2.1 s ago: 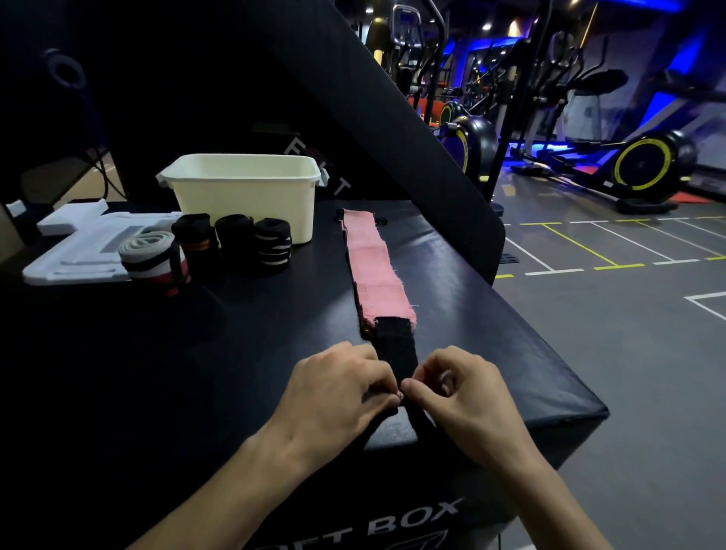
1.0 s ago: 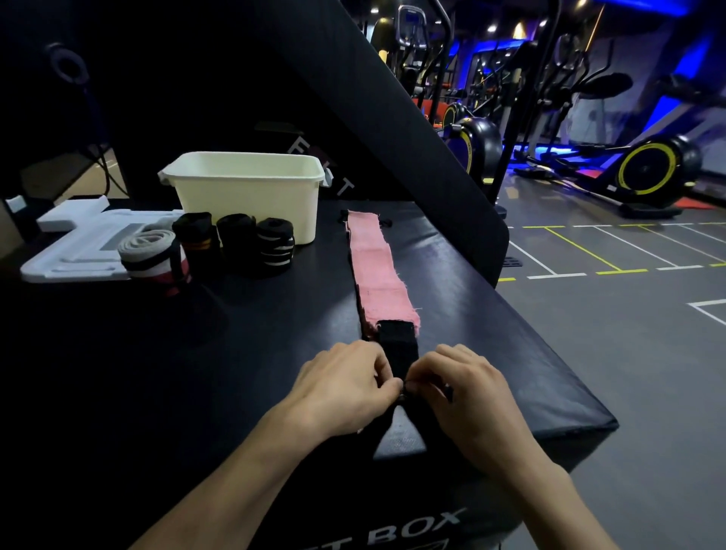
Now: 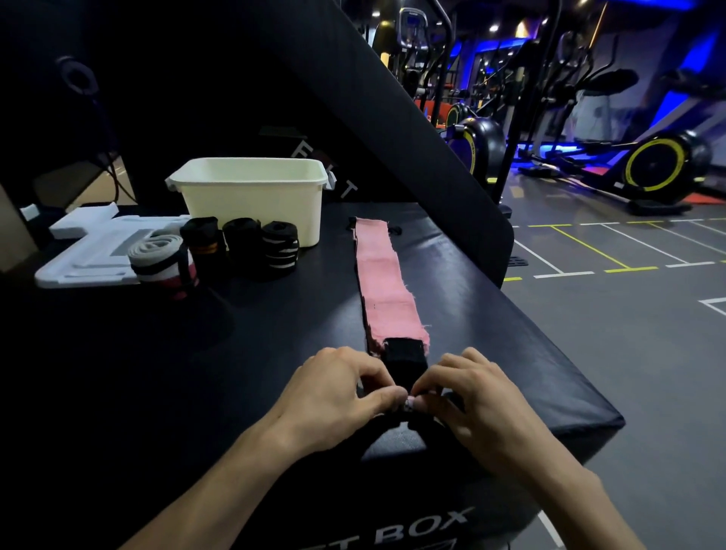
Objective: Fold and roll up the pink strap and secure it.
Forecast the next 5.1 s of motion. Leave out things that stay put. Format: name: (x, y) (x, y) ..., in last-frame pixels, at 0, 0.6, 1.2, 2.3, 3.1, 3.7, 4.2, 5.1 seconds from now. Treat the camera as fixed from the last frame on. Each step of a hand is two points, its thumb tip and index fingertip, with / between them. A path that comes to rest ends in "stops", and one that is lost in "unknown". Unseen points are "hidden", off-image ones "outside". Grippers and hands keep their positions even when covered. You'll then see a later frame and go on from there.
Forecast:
pink wrist wrap strap: (388, 301) (386, 297) (389, 299) (387, 297) (397, 319) (395, 314) (400, 338) (403, 341)
left hand: (408, 390)/(397, 390) (407, 383)/(393, 379) (411, 386)/(395, 386) (405, 361)/(393, 363) (411, 376)/(396, 365) (400, 338)/(384, 360) (350, 316)/(347, 324) (387, 284)/(364, 284)
right hand: (412, 401)/(411, 394) (408, 408)/(415, 385) (422, 389)/(424, 387) (406, 387)/(415, 369) (419, 372)/(412, 362) (409, 392)/(403, 355) (425, 420)/(421, 391) (423, 426)/(418, 396)

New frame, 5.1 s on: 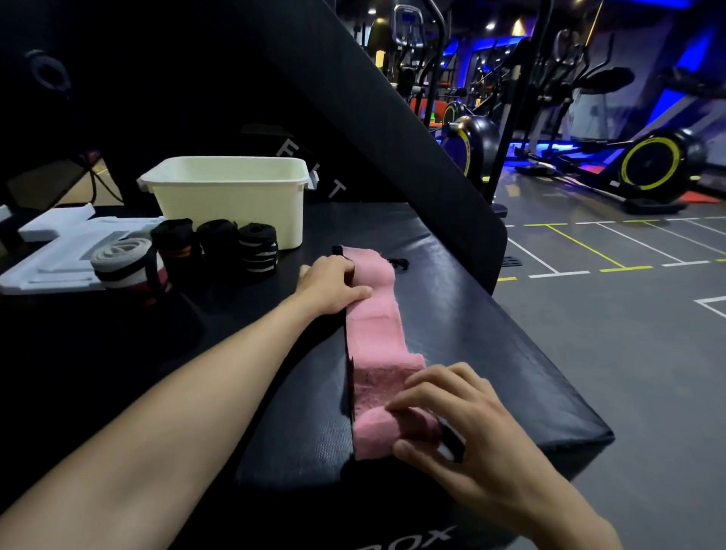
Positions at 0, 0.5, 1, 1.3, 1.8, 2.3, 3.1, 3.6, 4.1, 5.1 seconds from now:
pink wrist wrap strap: (380, 352) (380, 352) (380, 350) (380, 348) (380, 352) (381, 350) (380, 344) (377, 333) (373, 330) (374, 320)
left hand: (369, 288)/(343, 289) (361, 271)/(348, 244) (361, 266)/(361, 259) (359, 263)/(353, 267) (364, 256)/(362, 256) (385, 281)/(363, 268) (399, 293)/(390, 269) (399, 292)/(386, 278) (398, 290)/(385, 278) (378, 282)/(378, 275)
right hand: (393, 449)/(389, 415) (384, 463)/(391, 413) (383, 456)/(387, 411) (382, 444)/(384, 402) (381, 443)/(385, 405) (381, 443)/(379, 404) (382, 416)/(379, 394) (384, 362)/(380, 368) (386, 357)/(378, 356) (375, 389)/(365, 338)

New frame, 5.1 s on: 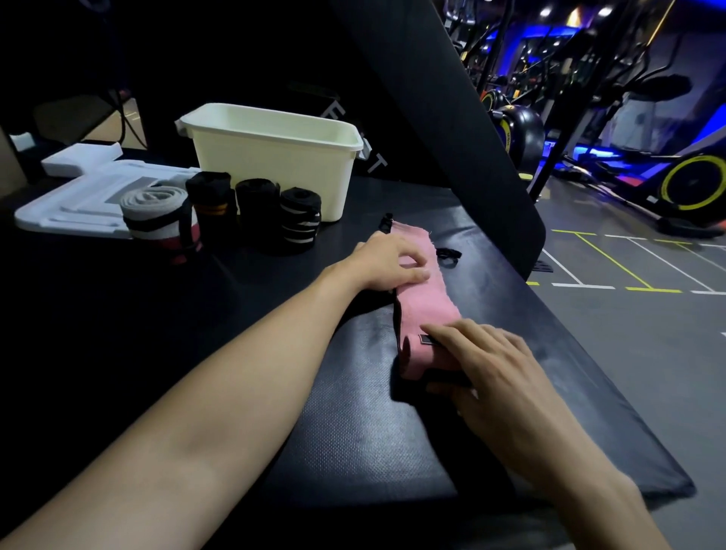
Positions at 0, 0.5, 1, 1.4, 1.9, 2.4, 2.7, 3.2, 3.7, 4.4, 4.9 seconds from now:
pink wrist wrap strap: (425, 314) (425, 339) (420, 348) (423, 355) (418, 341) (410, 337) (409, 334) (414, 329) (408, 353) (406, 339) (404, 332)
left hand: (429, 272)/(427, 265) (429, 279)/(380, 250) (403, 263)/(418, 258) (403, 265)/(415, 264) (418, 258)/(399, 241) (441, 292)/(395, 287) (431, 294)/(399, 274) (428, 285)/(419, 259) (427, 308)/(415, 281) (428, 299)/(414, 278) (424, 297)/(413, 277)
right hand: (430, 395)/(422, 335) (420, 413)/(432, 374) (426, 416)/(420, 346) (437, 421)/(427, 383) (430, 380)/(405, 358) (429, 344)/(424, 359) (430, 337)/(426, 337) (406, 402)/(424, 339) (407, 440)/(414, 349) (411, 349)/(413, 321) (423, 328)/(426, 327)

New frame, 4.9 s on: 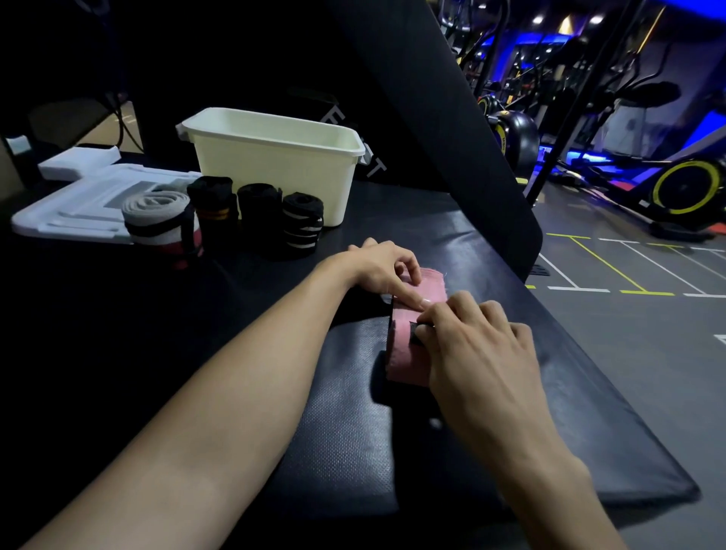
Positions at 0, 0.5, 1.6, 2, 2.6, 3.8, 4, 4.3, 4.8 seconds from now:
pink wrist wrap strap: (408, 338) (411, 339) (413, 336) (417, 329) (415, 321) (513, 297) (525, 297) (554, 302) (541, 308)
left hand: (428, 303)/(416, 283) (432, 301)/(420, 285) (432, 309)/(425, 296) (438, 303)/(427, 293) (424, 292)/(425, 291) (493, 268)/(490, 262) (522, 275)/(527, 260) (537, 277)/(543, 264) (532, 282)/(525, 272)
right hand: (429, 334)/(432, 333) (426, 326)/(433, 308) (403, 358)/(412, 322) (425, 316)/(423, 284) (430, 300)/(434, 299) (545, 298)/(547, 283) (568, 301)/(547, 289) (586, 303)/(542, 286) (580, 306)/(565, 298)

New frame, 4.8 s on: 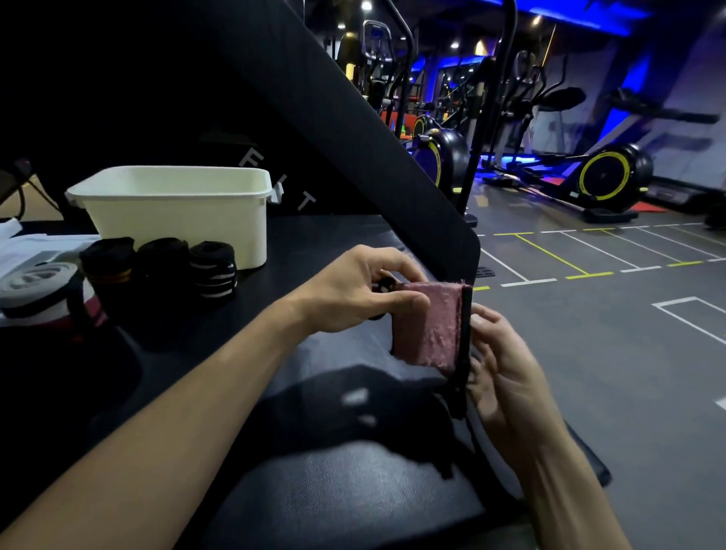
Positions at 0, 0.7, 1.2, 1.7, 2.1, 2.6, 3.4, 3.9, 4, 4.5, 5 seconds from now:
pink wrist wrap strap: (432, 324) (454, 328) (467, 329) (463, 329) (441, 331) (436, 325) (435, 302) (465, 317) (475, 318) (458, 322) (463, 310)
left hand: (420, 300)/(418, 291) (470, 332)/(443, 312) (397, 298)/(404, 291) (408, 265)/(412, 271) (422, 293)/(417, 309) (419, 305)/(426, 306) (400, 250)/(407, 278) (439, 273)/(431, 289) (445, 281)/(439, 295) (430, 284)/(434, 292) (428, 277)/(436, 284)
right hand: (460, 318)/(451, 311) (433, 347)/(465, 315) (446, 331)/(486, 309) (452, 332)/(475, 308) (444, 332)/(449, 306) (454, 309)/(445, 290) (472, 305)/(463, 299) (418, 330)/(466, 306) (428, 327)/(473, 308) (428, 342)/(456, 305) (420, 332)/(469, 286)

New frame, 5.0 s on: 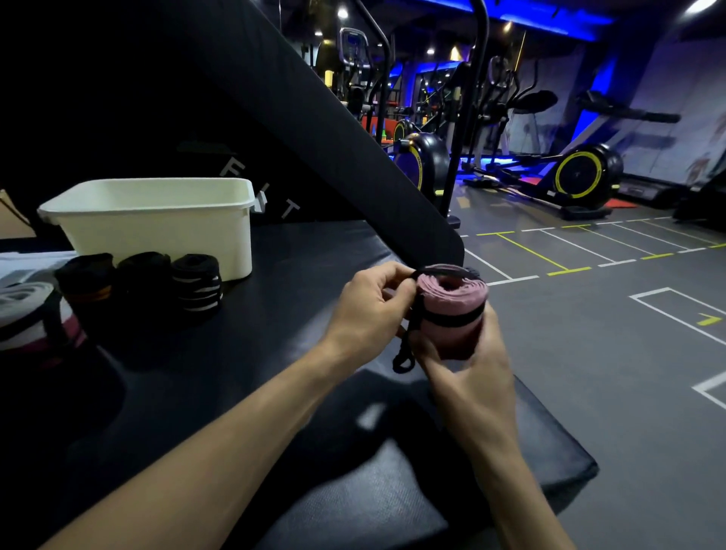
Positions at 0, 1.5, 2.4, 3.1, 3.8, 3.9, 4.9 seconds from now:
pink wrist wrap strap: (450, 313) (415, 340) (444, 335) (402, 303) (390, 297) (388, 300) (427, 297)
left hand: (414, 282)/(423, 288) (400, 302)/(405, 299) (398, 338)/(406, 346) (396, 320)/(408, 259) (389, 316)/(395, 260) (390, 323)/(393, 269) (417, 280)/(428, 273)
right hand: (409, 336)/(455, 289) (392, 385)/(421, 319) (475, 311)/(425, 324) (463, 322)/(446, 330) (460, 323)/(450, 324) (469, 321)/(465, 324) (468, 307)/(451, 310)

